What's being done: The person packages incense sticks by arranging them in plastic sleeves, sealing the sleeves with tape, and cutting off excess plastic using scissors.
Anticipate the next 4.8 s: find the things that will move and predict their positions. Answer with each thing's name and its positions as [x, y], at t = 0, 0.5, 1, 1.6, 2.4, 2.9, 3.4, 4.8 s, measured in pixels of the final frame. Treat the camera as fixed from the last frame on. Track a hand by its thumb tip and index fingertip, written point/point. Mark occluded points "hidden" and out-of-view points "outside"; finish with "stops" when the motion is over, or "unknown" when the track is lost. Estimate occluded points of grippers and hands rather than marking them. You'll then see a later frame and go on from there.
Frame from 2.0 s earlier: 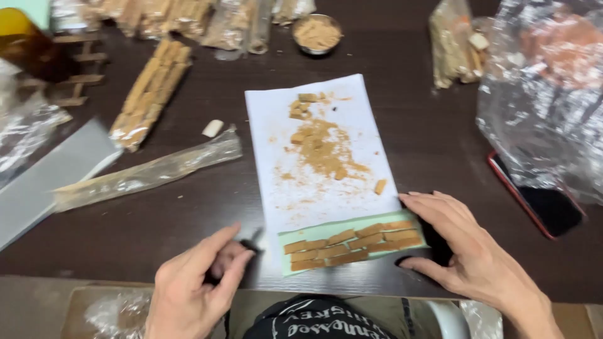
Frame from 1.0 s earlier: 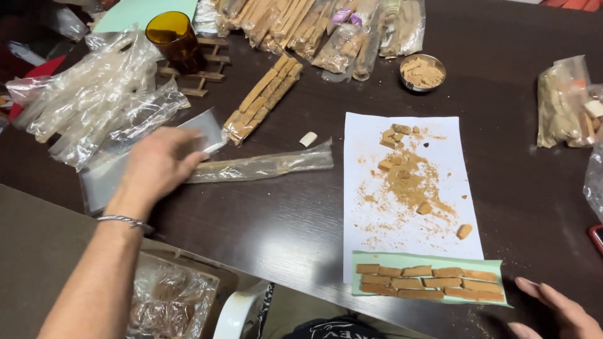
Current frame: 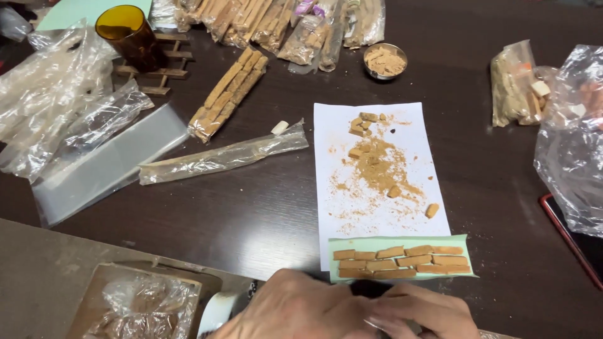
clear plastic sleeve: [372, 318] [349, 327] [342, 337] [330, 333] outside [311, 337] outside [255, 285]
left hand: [397, 294]/[382, 300] [313, 338]/outside outside outside outside outside outside/[317, 332] [265, 293]/[253, 307]
right hand: [369, 310]/[381, 280] [389, 322]/[398, 330] [396, 332]/[386, 328] [372, 325]/[366, 335] outside outside outside [366, 321]/[371, 266]

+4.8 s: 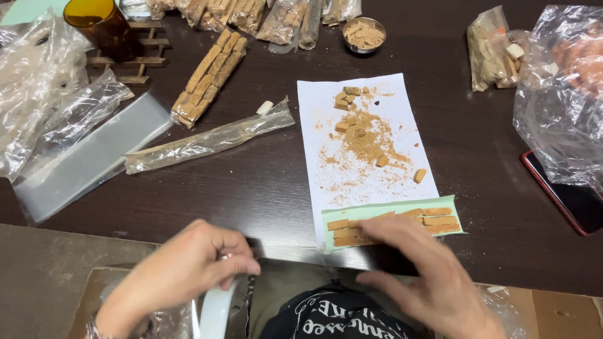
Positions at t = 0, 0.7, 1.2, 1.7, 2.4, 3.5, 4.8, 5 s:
light green paper strip: [391, 222] [395, 222] [400, 221] [410, 222] [412, 221] [404, 220] [398, 217] [398, 217]
bunch of short tan incense sticks: [393, 226] [395, 225] [399, 224] [409, 225] [411, 223] [402, 223] [395, 218] [394, 219]
clear plastic sleeve: [250, 259] [262, 229] [272, 231] [280, 228] [282, 216] [277, 206] [284, 219] [287, 220]
left hand: [261, 267]/[250, 281] [264, 211]/[258, 175] [314, 231]/[313, 233] [324, 234]/[318, 238] [344, 244]/[333, 245] [330, 252]/[328, 249] [347, 245]/[348, 243] [340, 237]/[338, 229]
right hand: [361, 281]/[361, 228] [358, 248]/[345, 205] [372, 249]/[358, 223] [382, 251]/[375, 232] [384, 247]/[376, 231] [377, 249]/[371, 232] [365, 240]/[361, 225] [365, 240]/[361, 225]

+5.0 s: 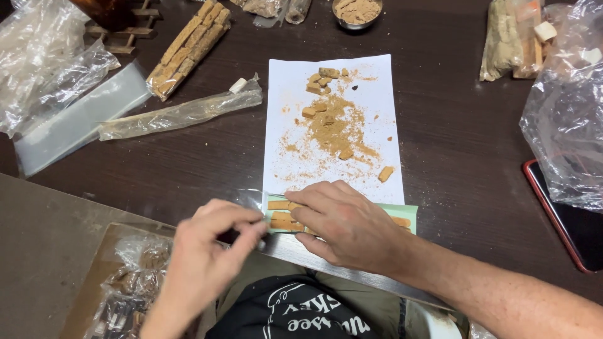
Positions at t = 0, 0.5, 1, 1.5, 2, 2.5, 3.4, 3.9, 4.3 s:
light green paper strip: [342, 218] [341, 218] [342, 218] [339, 217] [337, 216] [331, 217] [328, 216] [323, 216] [314, 213]
bunch of short tan incense sticks: [338, 218] [338, 219] [339, 219] [337, 219] [335, 219] [328, 219] [325, 218] [321, 218] [313, 215]
left hand: [265, 230]/[268, 220] [261, 197]/[260, 185] [268, 197]/[268, 188] [264, 201]/[259, 200] [247, 233]/[245, 230] [248, 229]/[247, 232] [251, 224]/[242, 247] [260, 224]/[256, 244] [249, 219]/[248, 222]
right hand: [299, 236]/[297, 220] [299, 238]/[298, 221] [299, 236]/[299, 222] [295, 236]/[305, 219] [293, 234]/[305, 220] [287, 233]/[299, 220] [281, 232]/[296, 219] [279, 229]/[294, 219] [269, 231]/[288, 219]

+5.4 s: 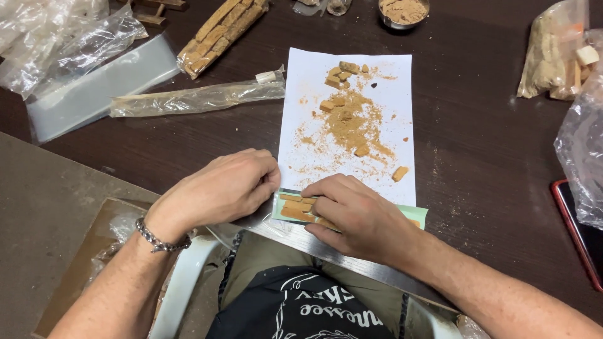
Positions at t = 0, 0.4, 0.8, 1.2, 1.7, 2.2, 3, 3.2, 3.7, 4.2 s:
light green paper strip: [349, 215] [349, 213] [350, 213] [361, 208] [389, 184] [394, 177] [383, 185] [378, 183] [367, 187] [366, 186]
bunch of short tan incense sticks: [348, 217] [348, 215] [349, 215] [360, 210] [387, 186] [392, 178] [382, 188] [376, 185] [366, 190] [366, 188]
clear plastic sleeve: [240, 202] [242, 205] [245, 205] [260, 188] [303, 136] [294, 126] [285, 126] [283, 125] [280, 127] [280, 130]
left hand: [274, 183]/[264, 197] [272, 193]/[271, 195] [280, 184]/[280, 178] [297, 178]/[302, 168] [354, 139]/[362, 133] [298, 157]/[303, 153] [299, 147]/[297, 157] [297, 149]/[294, 160] [293, 172]/[282, 188] [307, 170]/[295, 185]
right hand: [308, 223]/[321, 219] [307, 223]/[321, 217] [309, 223]/[321, 216] [319, 218]/[329, 206] [348, 183]/[361, 172] [431, 197]/[448, 143] [438, 242]/[457, 189] [429, 236]/[446, 194] [407, 235]/[421, 210] [410, 244]/[421, 212]

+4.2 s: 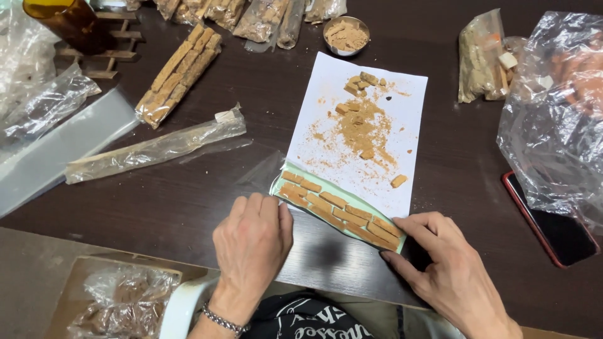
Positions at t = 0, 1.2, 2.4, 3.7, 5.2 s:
light green paper strip: [339, 207] [344, 199] [334, 200] [301, 204] hidden
bunch of short tan incense sticks: [339, 210] [343, 202] [333, 198] [300, 202] hidden
clear plastic sleeve: [247, 169] [254, 161] [261, 146] [270, 135] hidden
left hand: [280, 203]/[271, 220] [285, 184]/[283, 197] [289, 181]/[282, 189] [270, 155]/[269, 176] unknown
right hand: [389, 257]/[393, 224] [390, 254]/[394, 223] [381, 253]/[375, 216] [310, 154]/[312, 157] unknown

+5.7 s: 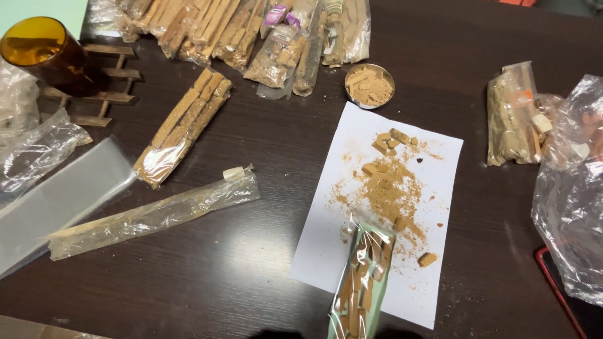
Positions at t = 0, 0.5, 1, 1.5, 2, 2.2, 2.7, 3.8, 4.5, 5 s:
light green paper strip: hidden [362, 291] [367, 300] [380, 309] [382, 310] [382, 309] [384, 310] hidden [218, 279] [218, 279]
bunch of short tan incense sticks: hidden [360, 289] [368, 291] [385, 298] [395, 293] [394, 290] [396, 283] [395, 279] [404, 304] [402, 286]
clear plastic sleeve: hidden [362, 282] [370, 289] [390, 297] [395, 294] [394, 290] [396, 283] [395, 279] [405, 302] [404, 283]

